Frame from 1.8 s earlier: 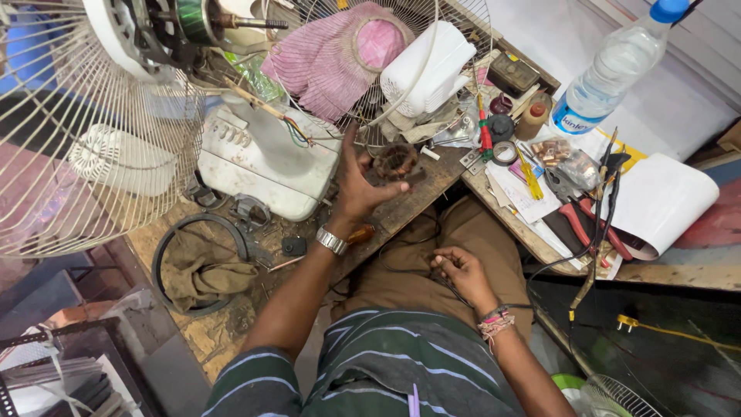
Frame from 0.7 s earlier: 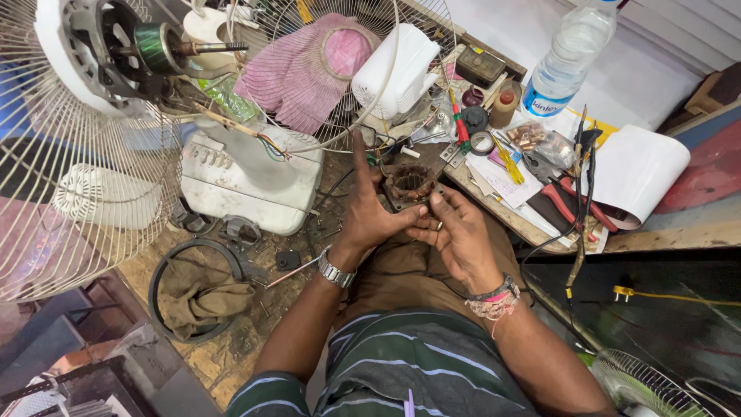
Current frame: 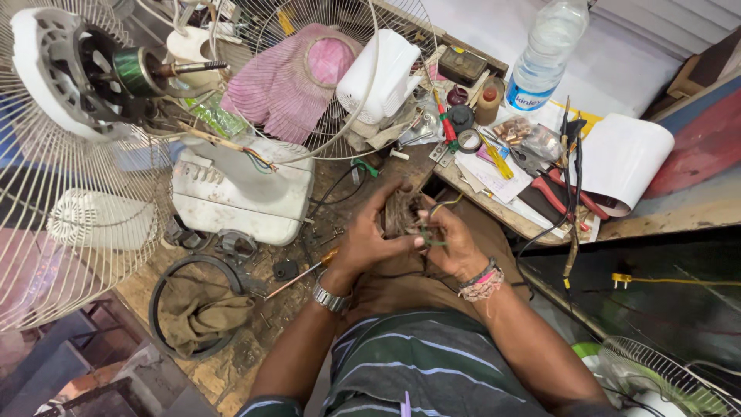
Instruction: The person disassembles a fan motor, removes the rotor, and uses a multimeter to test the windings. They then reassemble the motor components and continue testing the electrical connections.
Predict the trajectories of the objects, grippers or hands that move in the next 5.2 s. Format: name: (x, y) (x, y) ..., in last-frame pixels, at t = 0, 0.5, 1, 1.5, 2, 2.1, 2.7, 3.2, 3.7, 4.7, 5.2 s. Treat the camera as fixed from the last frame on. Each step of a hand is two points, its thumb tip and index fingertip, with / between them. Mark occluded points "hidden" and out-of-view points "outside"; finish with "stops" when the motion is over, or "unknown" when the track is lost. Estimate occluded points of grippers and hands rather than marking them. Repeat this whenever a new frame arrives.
fan motor stator with copper windings: (402, 215) (389, 204) (392, 202) (391, 190) stops
left hand: (420, 242)/(397, 178) (416, 215)/(369, 164) (414, 215)/(373, 162) (409, 210)/(368, 157) (407, 206)/(382, 165) (405, 208)/(385, 169) (400, 209)/(392, 194) (401, 213)/(390, 176) (402, 209)/(395, 178) (401, 212)/(373, 166) (401, 211)/(374, 164)
right hand: (426, 209)/(411, 195) (415, 219)/(410, 216) (414, 228)/(408, 220) (411, 229)/(403, 223) (414, 226)/(410, 218) (414, 229)/(409, 222) (411, 231)/(407, 225) (411, 231)/(407, 225) (411, 230)/(406, 224) (400, 231)/(406, 206) (401, 200)/(407, 194)

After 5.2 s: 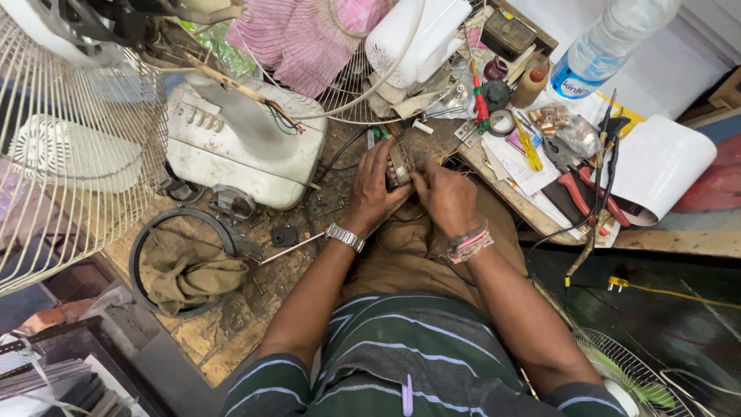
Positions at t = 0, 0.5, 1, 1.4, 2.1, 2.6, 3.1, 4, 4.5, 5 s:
fan motor stator with copper windings: (398, 166) (398, 164) (400, 164) (400, 165) (392, 164) (376, 156) (388, 166) stops
left hand: (410, 187)/(391, 134) (413, 188)/(390, 133) (418, 187)/(390, 131) (419, 186)/(390, 130) (411, 181)/(379, 135) (383, 166)/(361, 128) (388, 160)/(381, 134) (401, 172)/(377, 139) (412, 171)/(415, 143) (398, 177)/(379, 149)
right hand: (413, 176)/(419, 170) (413, 171)/(420, 171) (423, 175)/(421, 165) (420, 191)/(422, 165) (425, 212)/(426, 192) (426, 204)/(421, 195) stops

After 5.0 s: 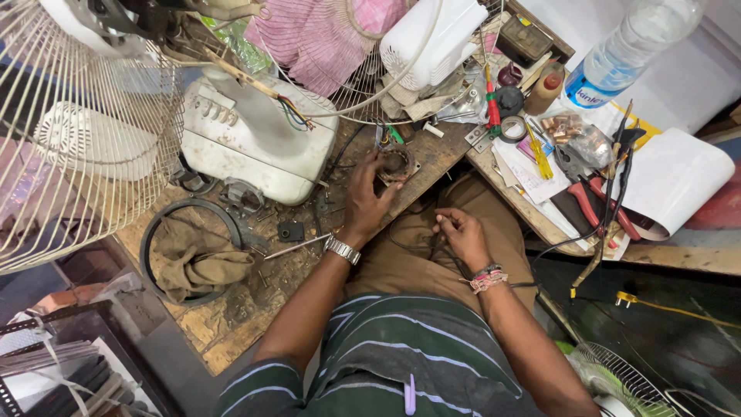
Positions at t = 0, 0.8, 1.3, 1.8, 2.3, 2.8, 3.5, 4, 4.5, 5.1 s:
fan motor stator with copper windings: (395, 163) (395, 163) (395, 162) (395, 157) (402, 152) (401, 149) (399, 153) (397, 156) (403, 161) (404, 164)
left hand: (406, 180)/(388, 150) (410, 183)/(399, 156) (413, 177)/(397, 168) (411, 177)/(400, 168) (393, 155)/(392, 152) (387, 150)/(393, 147) (371, 147)/(392, 137) (391, 160)/(393, 144) (406, 172)/(400, 162) (408, 177)/(401, 164)

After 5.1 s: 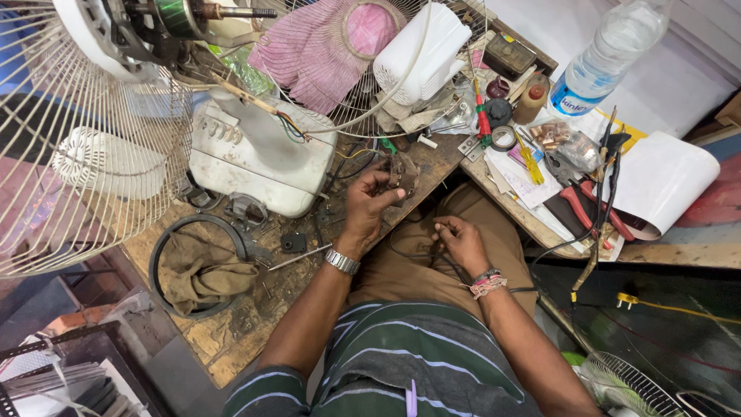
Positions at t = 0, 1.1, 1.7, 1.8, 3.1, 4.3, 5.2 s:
fan motor stator with copper windings: (402, 175) (388, 180) (385, 176) (385, 176) (378, 172) (372, 175) (399, 179)
green utility knife: (388, 145) (388, 145) (388, 145) (388, 145) (388, 145) (405, 169) (419, 184)
yellow-handled screwdriver: (531, 164) (531, 164) (534, 148) (530, 142) (538, 150) stops
left hand: (405, 188)/(399, 175) (406, 193)/(401, 161) (406, 189)/(403, 158) (407, 188)/(403, 157) (394, 179)/(369, 146) (392, 184)/(368, 149) (418, 187)/(396, 149)
right hand: (431, 217)/(426, 213) (430, 217)/(428, 210) (525, 167)/(528, 150) (535, 162)/(533, 148) (399, 179)/(393, 160) (406, 183)/(415, 176) (425, 195)/(427, 181)

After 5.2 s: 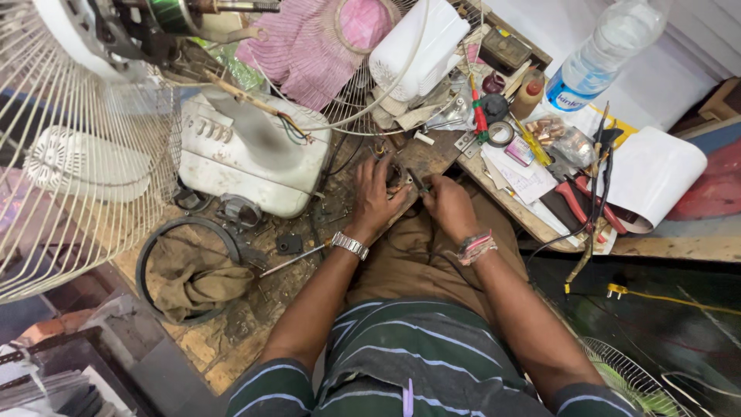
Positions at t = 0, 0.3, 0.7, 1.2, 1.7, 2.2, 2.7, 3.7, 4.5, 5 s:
green utility knife: (418, 182) (433, 177) (413, 175) (405, 170) (403, 168) (401, 166) (402, 164) (409, 179) (409, 173) (404, 168)
right hand: (420, 192)/(421, 177) (430, 174)/(425, 165) (409, 175)/(410, 159) (407, 179)/(405, 162) (409, 181)/(408, 163) (411, 186)/(407, 166) (416, 186)/(408, 166) (420, 194)/(417, 176) (411, 183)/(411, 167) (409, 181)/(407, 165)

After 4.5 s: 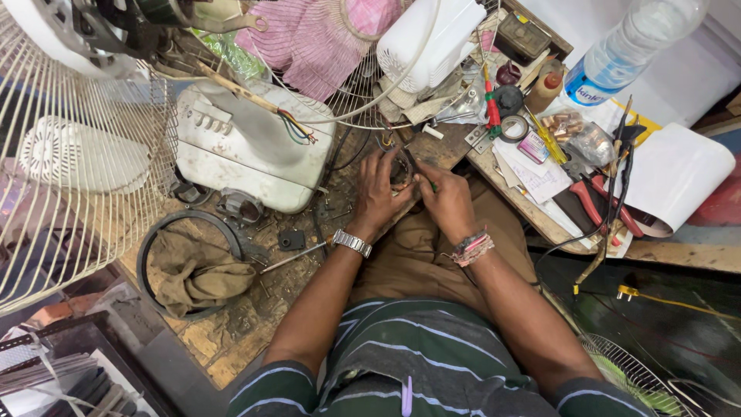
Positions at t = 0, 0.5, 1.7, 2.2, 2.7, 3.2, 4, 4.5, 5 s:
green utility knife: (416, 167) (411, 162) (415, 173) (412, 171) (425, 181) (415, 170) (413, 167) (442, 160) (419, 148)
left hand: (414, 182)/(396, 143) (411, 189)/(397, 145) (413, 189)/(395, 144) (411, 188)/(396, 144) (411, 189)/(398, 145) (411, 189)/(397, 145) (418, 189)/(397, 144) (413, 186)/(408, 146) (414, 188)/(413, 168)
right hand: (418, 177)/(418, 161) (415, 175)/(415, 158) (417, 187)/(419, 170) (414, 184)/(417, 167) (422, 182)/(425, 166) (419, 185)/(420, 167) (412, 172)/(409, 160) (435, 156)/(434, 144) (422, 168)/(421, 151)

